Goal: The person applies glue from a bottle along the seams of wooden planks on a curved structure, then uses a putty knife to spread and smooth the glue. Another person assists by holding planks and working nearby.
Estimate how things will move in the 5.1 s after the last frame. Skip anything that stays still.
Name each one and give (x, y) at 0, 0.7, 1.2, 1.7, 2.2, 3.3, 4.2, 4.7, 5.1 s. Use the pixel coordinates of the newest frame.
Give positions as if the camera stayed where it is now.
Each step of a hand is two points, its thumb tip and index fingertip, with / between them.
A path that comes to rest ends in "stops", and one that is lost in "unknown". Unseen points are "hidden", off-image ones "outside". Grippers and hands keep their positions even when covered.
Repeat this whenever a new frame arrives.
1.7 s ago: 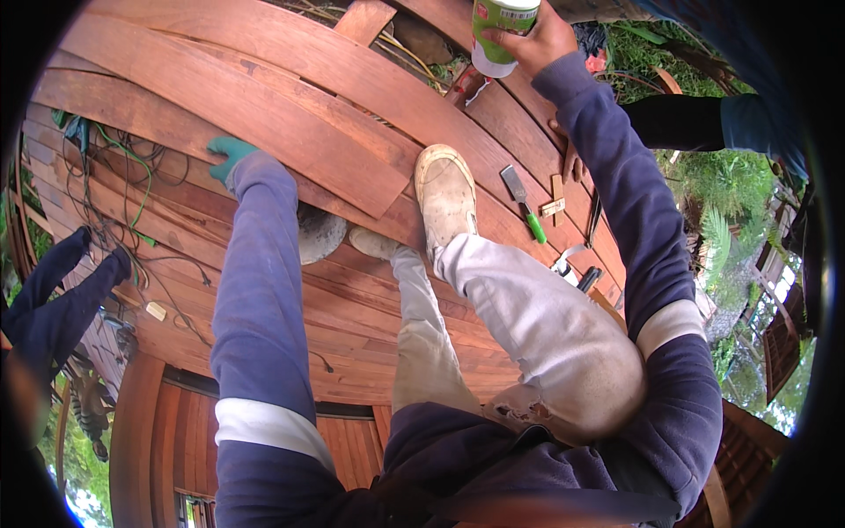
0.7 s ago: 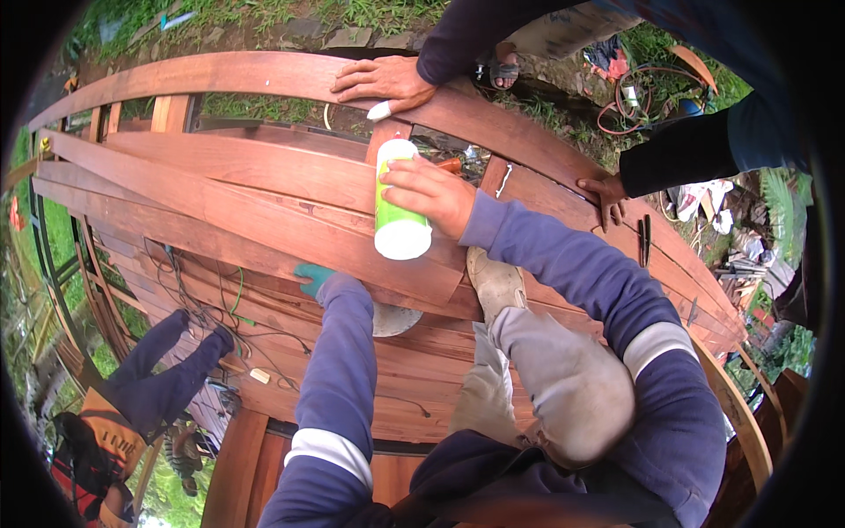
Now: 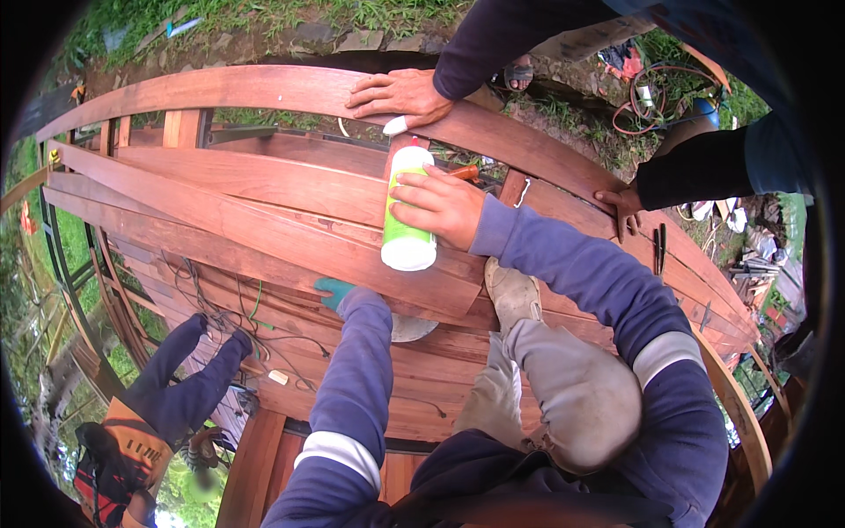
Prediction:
green and white glue bottle: (409, 207) (408, 219) (414, 221) (442, 219) (462, 144) (436, 102) (165, 82) (153, 101) (156, 99)
left hand: (333, 276)/(321, 288) (345, 276)/(319, 287) (347, 273)/(319, 286) (320, 275)/(328, 278) (318, 282)/(331, 285) (259, 243)/(250, 261) (247, 261)/(262, 266) stops
right hand: (421, 226)/(394, 211) (422, 231)/(395, 214) (431, 233)/(403, 210) (447, 241)/(438, 200) (461, 160)/(467, 122) (459, 104)/(434, 80) (157, 97)/(164, 61) (147, 116)/(146, 86) (149, 112)/(148, 84)

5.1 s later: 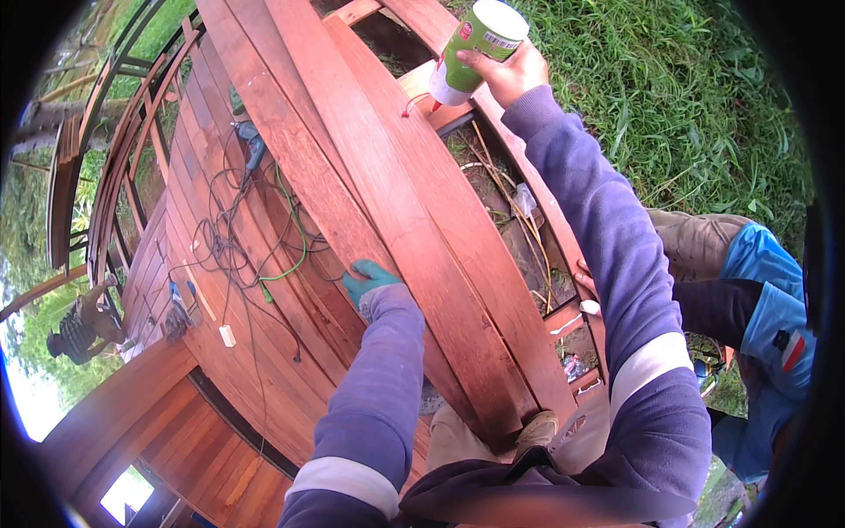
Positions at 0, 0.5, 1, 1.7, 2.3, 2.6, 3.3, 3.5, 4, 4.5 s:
green and white glue bottle: (475, 53) (483, 51) (492, 48) (486, 41) (466, 38) (471, 35) (478, 28) (481, 32) (512, 67) (528, 299)
left hand: (355, 263)/(356, 273) (355, 264)/(353, 274) (355, 264)/(354, 275) (357, 267)/(357, 277) (359, 264)/(359, 276) (359, 264)/(360, 276) (358, 264)/(359, 275) (358, 264)/(358, 274) (358, 261)/(356, 271) (370, 235)/(356, 247)
right hand: (460, 54)/(481, 28) (468, 55)/(487, 30) (475, 54)/(501, 26) (474, 35)/(499, 24) (452, 34)/(478, 17) (456, 34)/(479, 15) (460, 34)/(487, 13) (462, 37)/(488, 16) (522, 57)/(526, 51) (570, 293)/(533, 266)

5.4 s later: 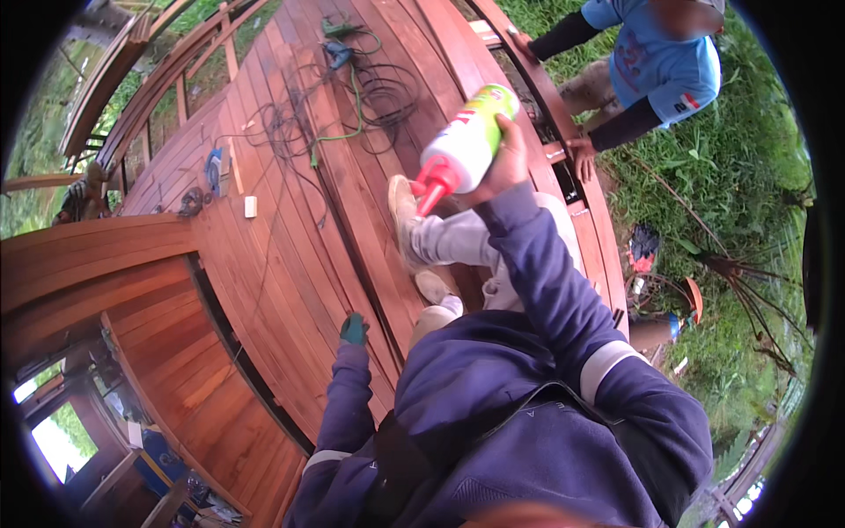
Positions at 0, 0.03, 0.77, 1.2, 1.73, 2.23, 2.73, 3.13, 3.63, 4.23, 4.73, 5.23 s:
green and white glue bottle: (469, 143) (480, 136) (481, 31) (473, 10) outside outside outside outside outside outside outside outside
left hand: (353, 314)/(359, 314) (355, 307)/(360, 307) (289, 133)/(295, 138) (258, 165)/(258, 181) (269, 12)/(267, 20) outside outside outside outside outside outside outside
right hand: (499, 118)/(462, 116) (509, 115)/(474, 110) (492, 24)/(488, 30) outside/(481, 10) outside outside outside outside outside/(404, 6) outside outside outside

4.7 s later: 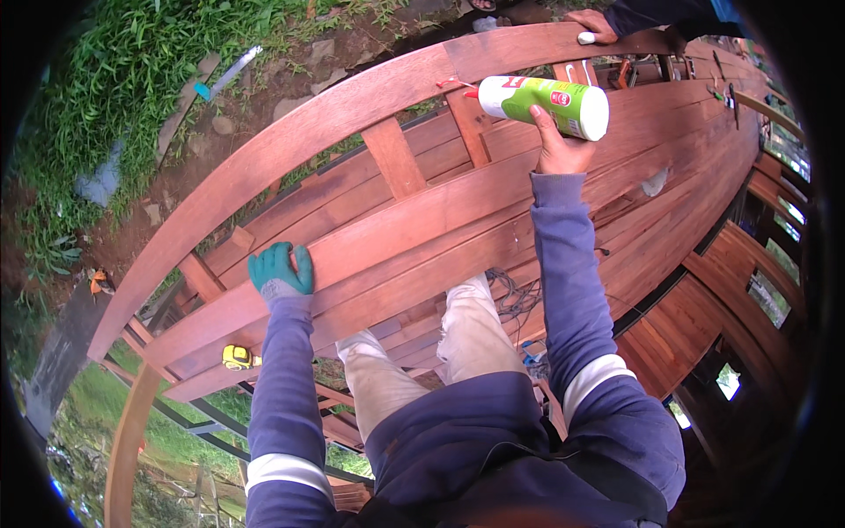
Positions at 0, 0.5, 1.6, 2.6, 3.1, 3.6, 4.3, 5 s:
green and white glue bottle: (541, 106) (541, 100) (544, 123) (452, 109) (458, 119) (468, 141) (250, 219) (203, 314)
left hand: (301, 249)/(291, 248) (301, 249)/(292, 249) (301, 248)/(291, 248) (305, 247)/(294, 246) (307, 247)/(294, 246) (307, 247)/(295, 247) (328, 234)/(313, 230) (353, 233)/(340, 224)
right hand: (532, 106)/(559, 92) (531, 101)/(559, 85) (535, 125)/(559, 110) (441, 115)/(464, 88) (449, 125)/(471, 98) (459, 147)/(483, 120) (259, 237)/(253, 194) (216, 313)/(193, 309)

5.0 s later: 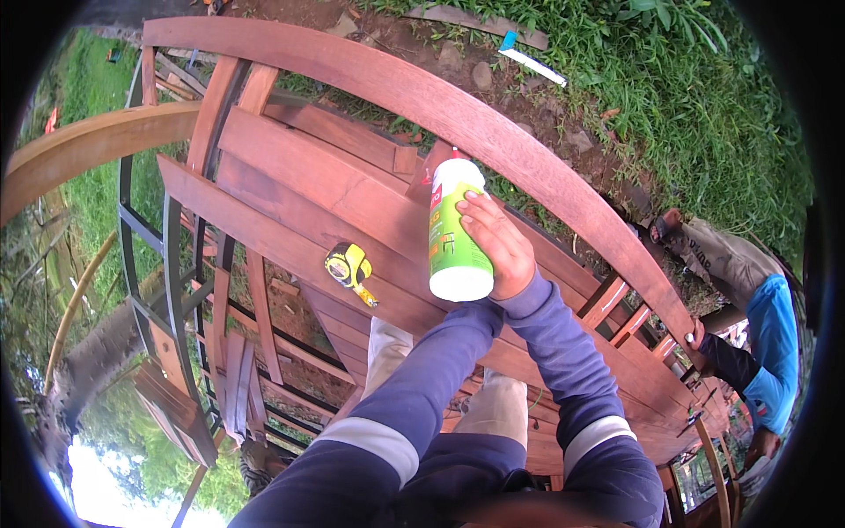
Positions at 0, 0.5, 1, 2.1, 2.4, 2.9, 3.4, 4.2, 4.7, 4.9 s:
green and white glue bottle: (458, 231) (463, 219) (453, 246) (146, 154) (149, 150) (186, 125) (182, 144) (140, 95) (196, 138) (329, 262)
left hand: (527, 294)/(520, 276) (525, 298)/(521, 280) (524, 300)/(522, 282) (419, 311)/(415, 289) (212, 153)/(249, 152) (234, 124)/(252, 119) (229, 137)/(250, 136) (259, 188)/(235, 183) (256, 188)/(233, 184) (246, 185)/(224, 180)
right hand: (467, 246)/(466, 219) (470, 252)/(460, 223) (455, 273)/(454, 244) (257, 129)/(236, 99) (251, 156)/(230, 138) (252, 146)/(238, 127) (245, 164)/(231, 145) (230, 91)/(253, 55) (282, 160)/(285, 151) (371, 248)/(354, 237)

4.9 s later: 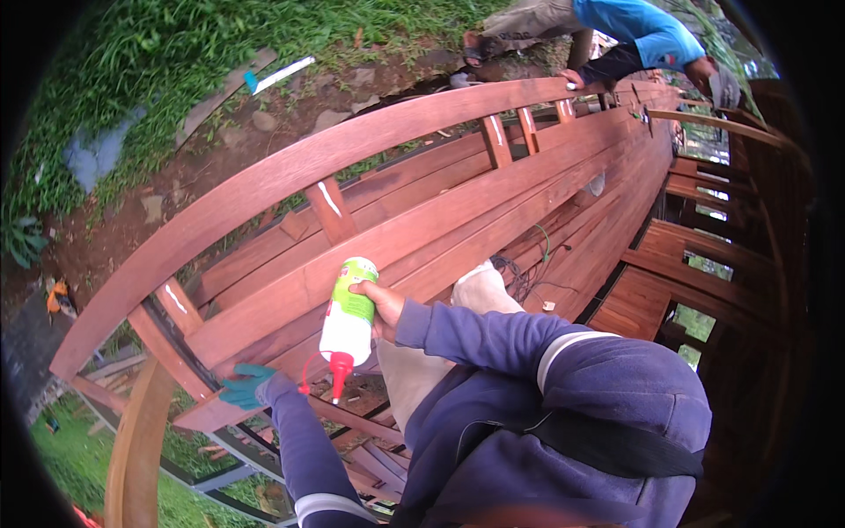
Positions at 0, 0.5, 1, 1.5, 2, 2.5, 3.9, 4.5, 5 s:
green and white glue bottle: (350, 317) (490, 254) (488, 254) stops
long reddish wooden plank: (502, 187) (502, 187) (488, 188) (489, 189) (505, 173) (501, 145) (498, 129) (498, 134) (496, 137)
left hand: (239, 364)/(224, 381) (293, 305)/(255, 296) (400, 256)/(377, 211) (379, 272)/(359, 227) (367, 276)/(352, 227) (354, 266)/(335, 215) (336, 225)/(323, 167) (345, 226)/(328, 172) (348, 217)/(340, 167)
right hand: (351, 289)/(334, 298) (451, 241)/(439, 250) (452, 234)/(442, 252) (510, 188)/(503, 199) (524, 170)/(515, 180) (513, 146)/(504, 157) (512, 126)/(502, 140) (518, 128)/(511, 138) (514, 135)/(516, 149)

